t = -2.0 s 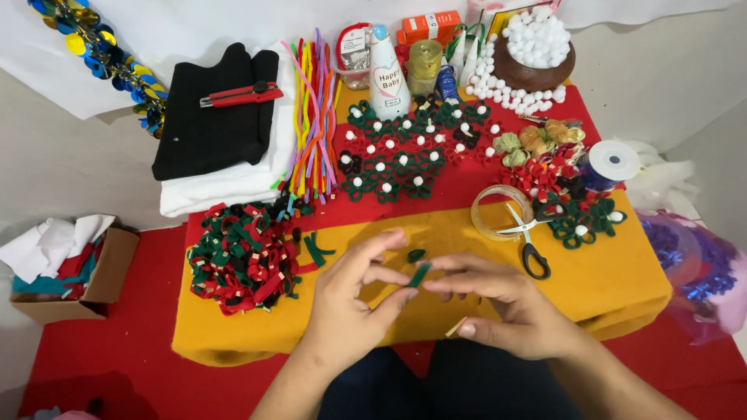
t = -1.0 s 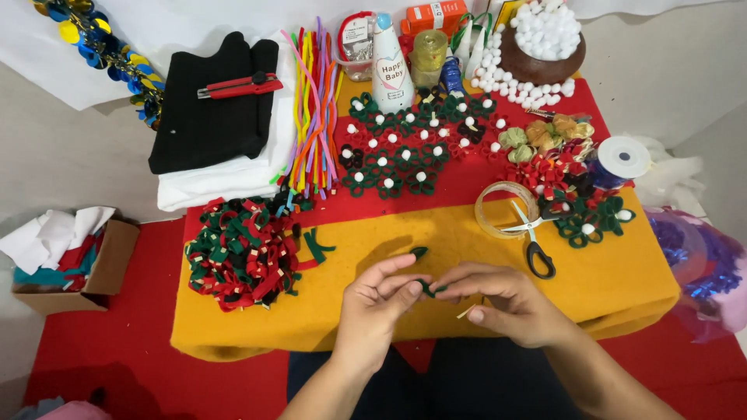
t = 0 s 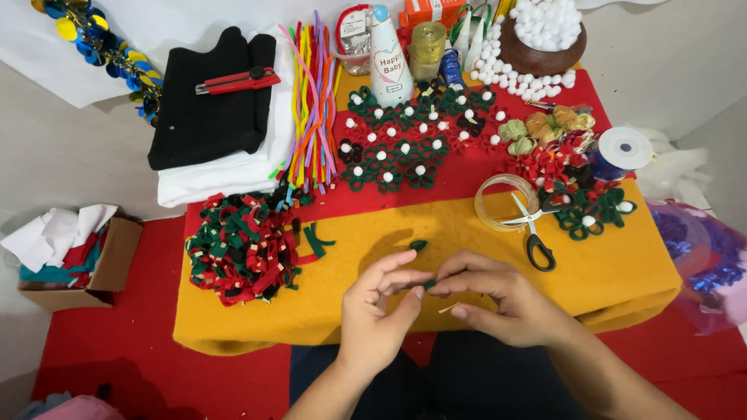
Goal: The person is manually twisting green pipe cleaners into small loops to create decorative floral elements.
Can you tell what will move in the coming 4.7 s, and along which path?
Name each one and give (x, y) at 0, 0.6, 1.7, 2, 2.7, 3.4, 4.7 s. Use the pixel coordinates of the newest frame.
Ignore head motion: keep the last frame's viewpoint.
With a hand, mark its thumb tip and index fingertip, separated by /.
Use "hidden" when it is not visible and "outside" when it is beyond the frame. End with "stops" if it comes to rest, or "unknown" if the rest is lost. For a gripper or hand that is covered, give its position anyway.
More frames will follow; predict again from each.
short green fuzzy strip: (427, 283) (426, 287) (420, 300) (412, 311) (420, 313) hidden hidden
small beige piece of tape: (446, 309) (459, 315) (473, 307) (477, 305) (458, 292) hidden hidden
left hand: (421, 290)/(414, 254) (419, 279)/(422, 269) (419, 305)/(416, 294) (428, 312)/(445, 313) (455, 309)/(456, 302) (443, 310)/(456, 304) (448, 310)/(452, 317)
right hand: (452, 311)/(430, 293) (466, 315)/(451, 299) (477, 303)/(475, 320) (474, 311)/(480, 307) (459, 295)/(469, 296) (455, 303)/(457, 297) (456, 315)/(463, 308)

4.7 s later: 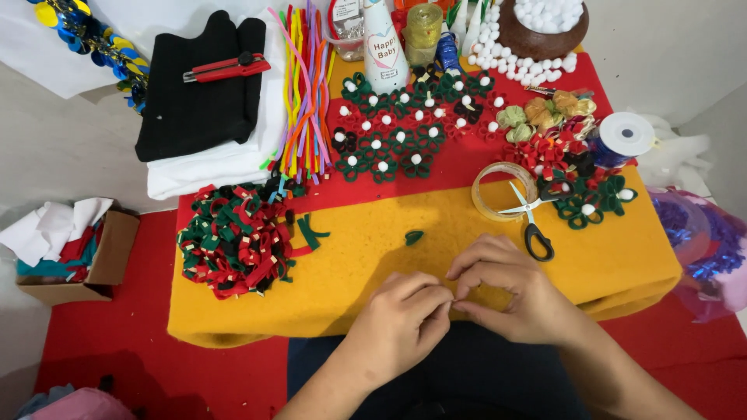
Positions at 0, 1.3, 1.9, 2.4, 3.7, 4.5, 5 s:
short green fuzzy strip: hidden (429, 284) (430, 282) (425, 282) (419, 295) stops
small beige piece of tape: hidden (469, 277) (473, 294) (451, 283) hidden (441, 284) hidden
left hand: (444, 301)/(447, 309) (440, 298)/(442, 247) (443, 297)/(431, 250) (435, 286)/(439, 280) (443, 290)/(448, 292) (435, 290)/(447, 293) (436, 289)/(444, 292)
right hand: (452, 307)/(458, 300) (474, 274)/(471, 279) (478, 290)/(478, 297) (457, 280)/(455, 283) (445, 279)/(445, 279) (453, 280)/(446, 277) (445, 282)/(441, 278)

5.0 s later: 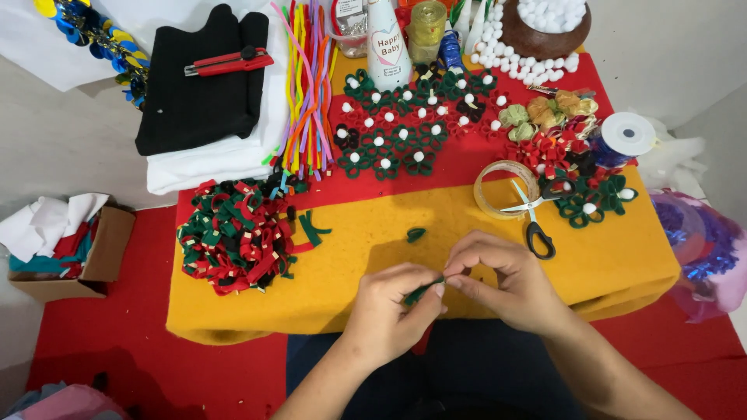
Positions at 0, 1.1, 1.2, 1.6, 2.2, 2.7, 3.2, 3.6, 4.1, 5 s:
short green fuzzy strip: (420, 291) (415, 290) (415, 290) (418, 289) (418, 286) (420, 286) (426, 265) (423, 265) (430, 282) (431, 289)
small beige piece of tape: hidden (436, 274) (437, 274) (437, 273) (437, 273) (438, 272) (430, 260) (407, 251) (423, 261) (426, 270)
left hand: (440, 286)/(448, 290) (436, 281)/(439, 287) (437, 282)/(439, 288) (437, 284)/(438, 286) (433, 282)/(436, 286) (431, 281)/(445, 278) (420, 268)/(434, 270) (414, 265)/(418, 266) (422, 277)/(423, 279) (422, 282)/(428, 264)
right hand: (449, 279)/(445, 275) (450, 276)/(442, 270) (449, 276)/(442, 270) (444, 279)/(442, 275) (442, 283)/(439, 277) (443, 269)/(441, 266) (450, 256)/(443, 251) (437, 295)/(437, 275) (445, 300)/(434, 295) (438, 300)/(433, 298)

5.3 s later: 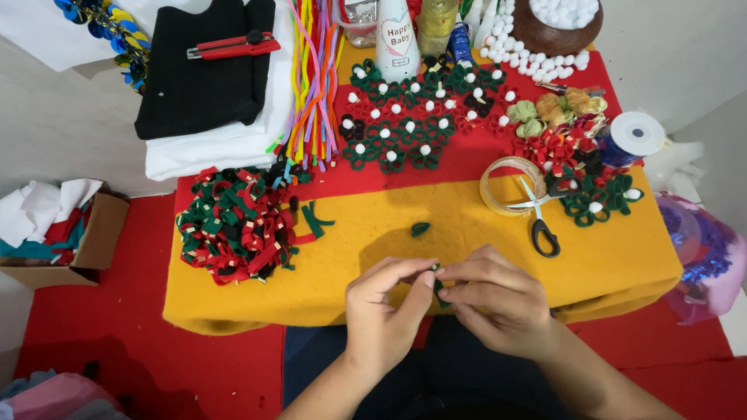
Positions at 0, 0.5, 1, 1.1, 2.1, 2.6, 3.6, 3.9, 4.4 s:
short green fuzzy strip: (439, 288) (437, 290) (435, 291) (435, 292) (441, 286) (446, 284) (443, 280) (448, 282) (449, 272)
left hand: (431, 273)/(435, 265) (426, 272)/(435, 265) (425, 269)/(434, 269) (423, 268)/(432, 268) (435, 278)/(441, 276) (441, 280)/(447, 275) (438, 272)/(445, 273) (444, 271)/(448, 277) (465, 294)/(449, 259)
right hand: (449, 294)/(443, 297) (449, 300)/(440, 298) (449, 302)/(442, 300) (451, 304)/(441, 303) (444, 290)/(447, 283) (447, 285)/(452, 280) (451, 276)/(456, 270) (454, 273)/(448, 259) (461, 265)/(456, 261)

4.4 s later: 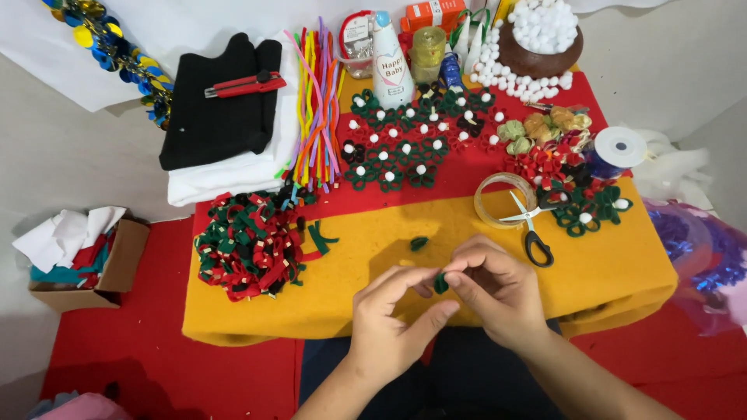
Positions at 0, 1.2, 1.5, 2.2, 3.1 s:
short green fuzzy strip: (441, 283) (427, 285) (424, 280) (427, 274) (443, 256)
left hand: (455, 303)/(439, 271) (435, 288)/(435, 280) (425, 282)/(429, 280) (427, 291)/(422, 267) (436, 267)/(428, 256)
right hand: (452, 277)/(448, 273) (441, 280)/(439, 278) (442, 273)/(428, 265) (436, 263)/(432, 263) (457, 259)/(455, 254)

